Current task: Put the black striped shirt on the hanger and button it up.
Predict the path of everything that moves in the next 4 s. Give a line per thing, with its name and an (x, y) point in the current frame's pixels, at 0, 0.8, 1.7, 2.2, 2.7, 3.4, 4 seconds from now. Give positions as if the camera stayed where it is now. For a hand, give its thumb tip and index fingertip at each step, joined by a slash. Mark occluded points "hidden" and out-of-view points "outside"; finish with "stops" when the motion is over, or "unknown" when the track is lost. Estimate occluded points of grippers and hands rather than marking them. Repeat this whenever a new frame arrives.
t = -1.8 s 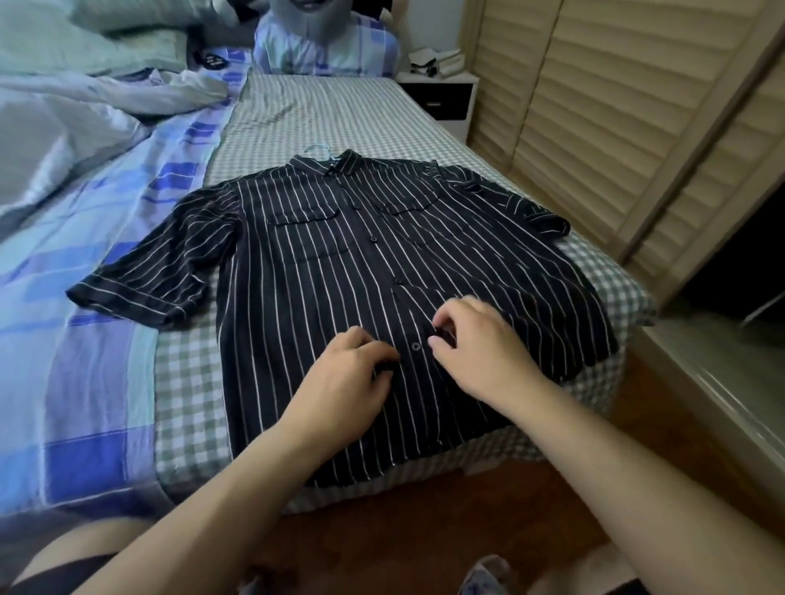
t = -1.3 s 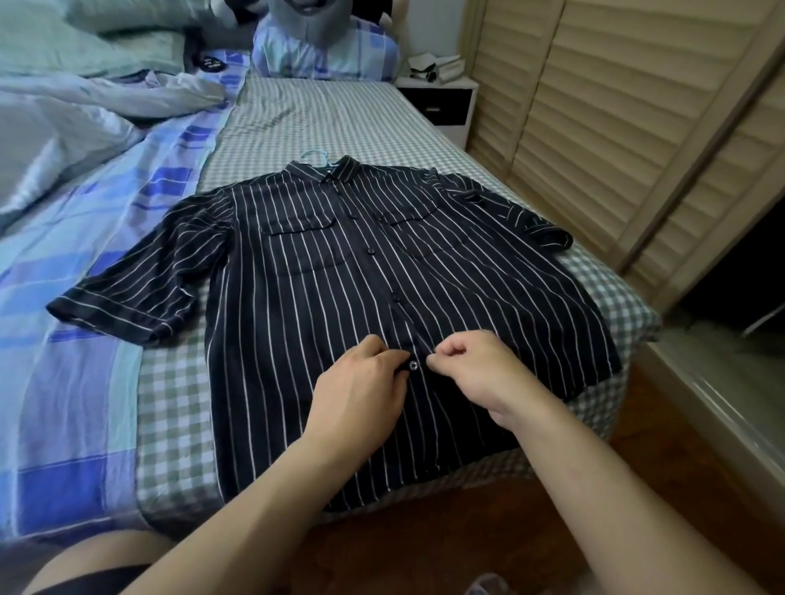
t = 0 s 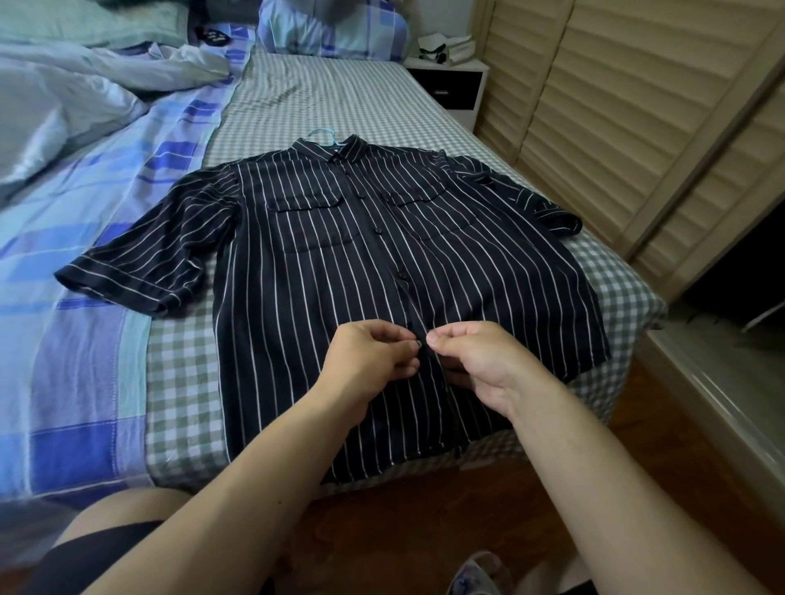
black striped shirt: (392, 264) (392, 266) (391, 264) (392, 265) (392, 265) (402, 246) (392, 271)
left hand: (414, 349)/(413, 347) (408, 340)/(406, 344) (398, 348)/(383, 338) (383, 353)/(388, 363) (71, 321)/(89, 322) (94, 291)/(105, 277) (349, 289)/(343, 242)
right hand: (424, 339)/(420, 339) (445, 332)/(429, 325) (422, 351)/(427, 349) (446, 335)/(445, 339) (295, 323)/(279, 315) (307, 222)/(294, 225) (378, 257)/(355, 224)

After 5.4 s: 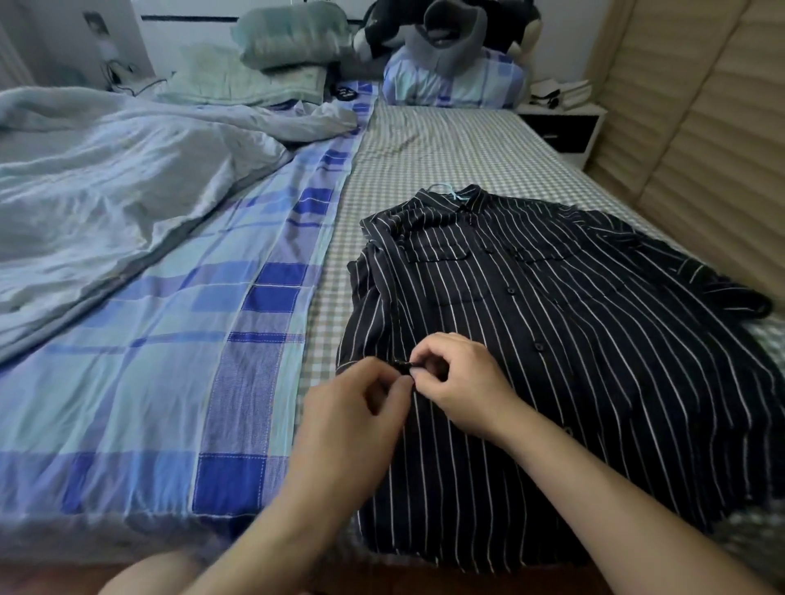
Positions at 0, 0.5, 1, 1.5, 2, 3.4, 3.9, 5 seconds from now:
black striped shirt: (527, 337) (528, 338) (529, 338) (531, 329) (527, 335) (515, 337) stops
left hand: (408, 381)/(408, 398) (396, 358)/(393, 347) (397, 377)/(397, 366) (395, 355)/(383, 339) (387, 347)/(376, 342) (371, 341)/(368, 331) (359, 338)/(362, 334) (366, 344)/(350, 352)
right hand: (417, 371)/(412, 369) (414, 357)/(415, 359) (409, 359)/(407, 358) (409, 341)/(406, 353) (398, 348)/(397, 346) (383, 337)/(385, 337) (374, 345)/(372, 340) (377, 348)/(384, 353)

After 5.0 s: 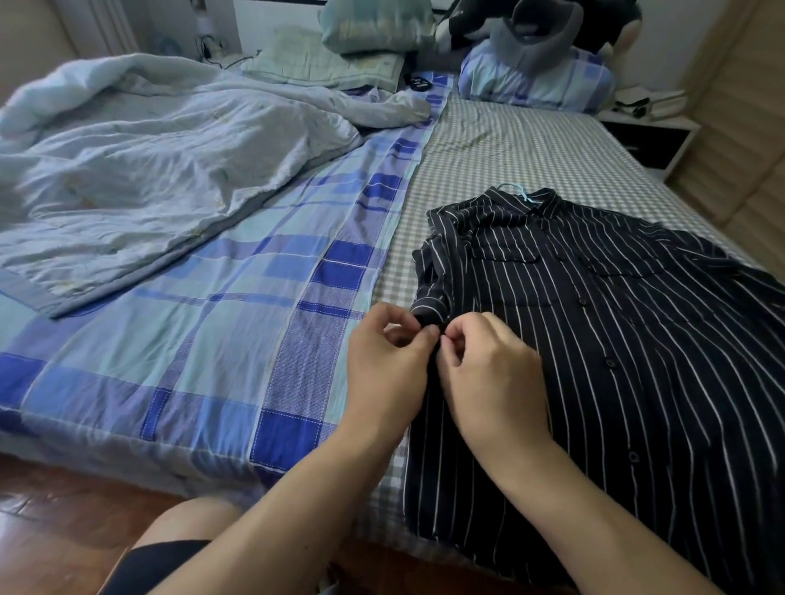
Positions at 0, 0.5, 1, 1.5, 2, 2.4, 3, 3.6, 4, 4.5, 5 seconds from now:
black striped shirt: (599, 346) (607, 348) (605, 356) (605, 356) (607, 362) (715, 350) (681, 378) (663, 337) (708, 393) (683, 382) (678, 380)
left hand: (433, 331)/(419, 335) (432, 329)/(422, 333) (389, 312)/(384, 288) (434, 339)/(427, 340) (551, 365)/(547, 346) (531, 312)/(538, 295) (598, 359)/(620, 348) (681, 400)/(699, 370) (656, 325)/(667, 329) (646, 336)/(661, 334) (649, 338)/(663, 344)
right hand: (444, 337)/(452, 342) (446, 336)/(450, 344) (494, 315)/(482, 310) (608, 347)/(579, 337) outside outside (702, 415)/(714, 379) (770, 393)/(767, 371) (764, 353)/(744, 332) (650, 365)/(655, 346) (670, 355)/(654, 344)

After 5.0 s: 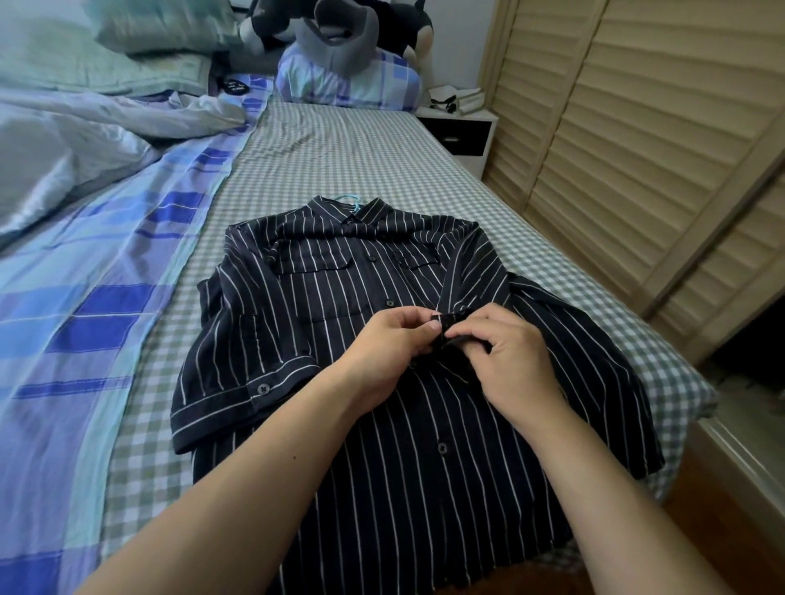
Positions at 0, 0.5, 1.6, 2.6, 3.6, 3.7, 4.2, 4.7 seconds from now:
black striped shirt: (420, 383) (422, 384) (438, 390) (438, 388) (441, 389) (444, 398) (405, 347) (394, 331)
left hand: (440, 325)/(449, 329) (447, 338)/(451, 333) (445, 327)/(454, 321) (437, 323)/(449, 319) (450, 330)/(461, 323) (458, 337)/(469, 329) (327, 245)/(342, 249) (278, 314)/(272, 296)
right hand: (459, 337)/(443, 330) (461, 333)/(449, 317) (465, 331)/(454, 314) (462, 331)/(463, 329) (460, 339)/(465, 325) (478, 341)/(484, 335) (402, 247)/(420, 286) (408, 219)/(406, 224)

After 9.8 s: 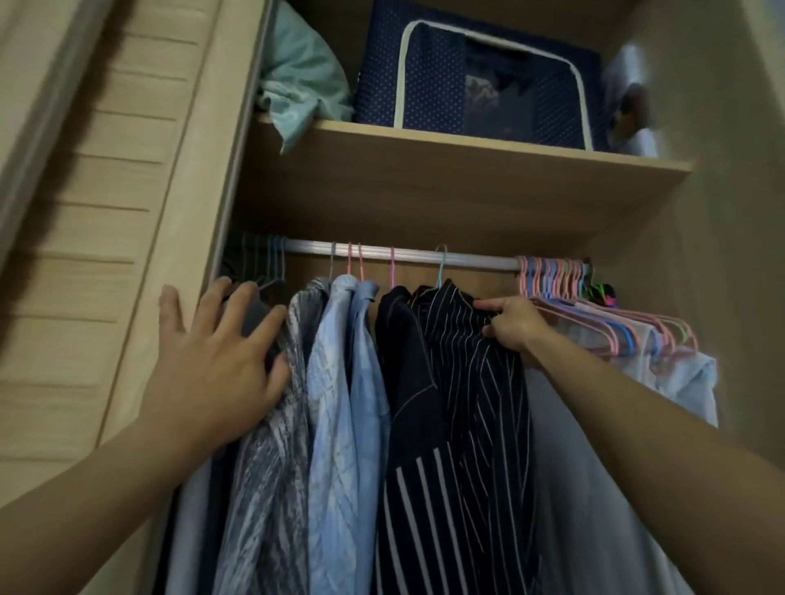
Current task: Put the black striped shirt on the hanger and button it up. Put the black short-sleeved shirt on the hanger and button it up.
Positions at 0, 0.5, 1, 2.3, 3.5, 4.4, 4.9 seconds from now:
black striped shirt: (485, 442) (495, 462) (468, 477) (468, 477) hidden hidden hidden
light blue hanger: (440, 276) (415, 280) (417, 276) (417, 276) hidden hidden hidden
pink hanger: hidden hidden (580, 326) (662, 528) hidden hidden hidden
left hand: (281, 357)/(269, 314) (283, 358)/(268, 312) (281, 360)/(268, 318) outside unknown
right hand: (491, 332)/(475, 304) (447, 351)/(437, 315) (583, 326)/(579, 316) (727, 580)/(708, 592) unknown

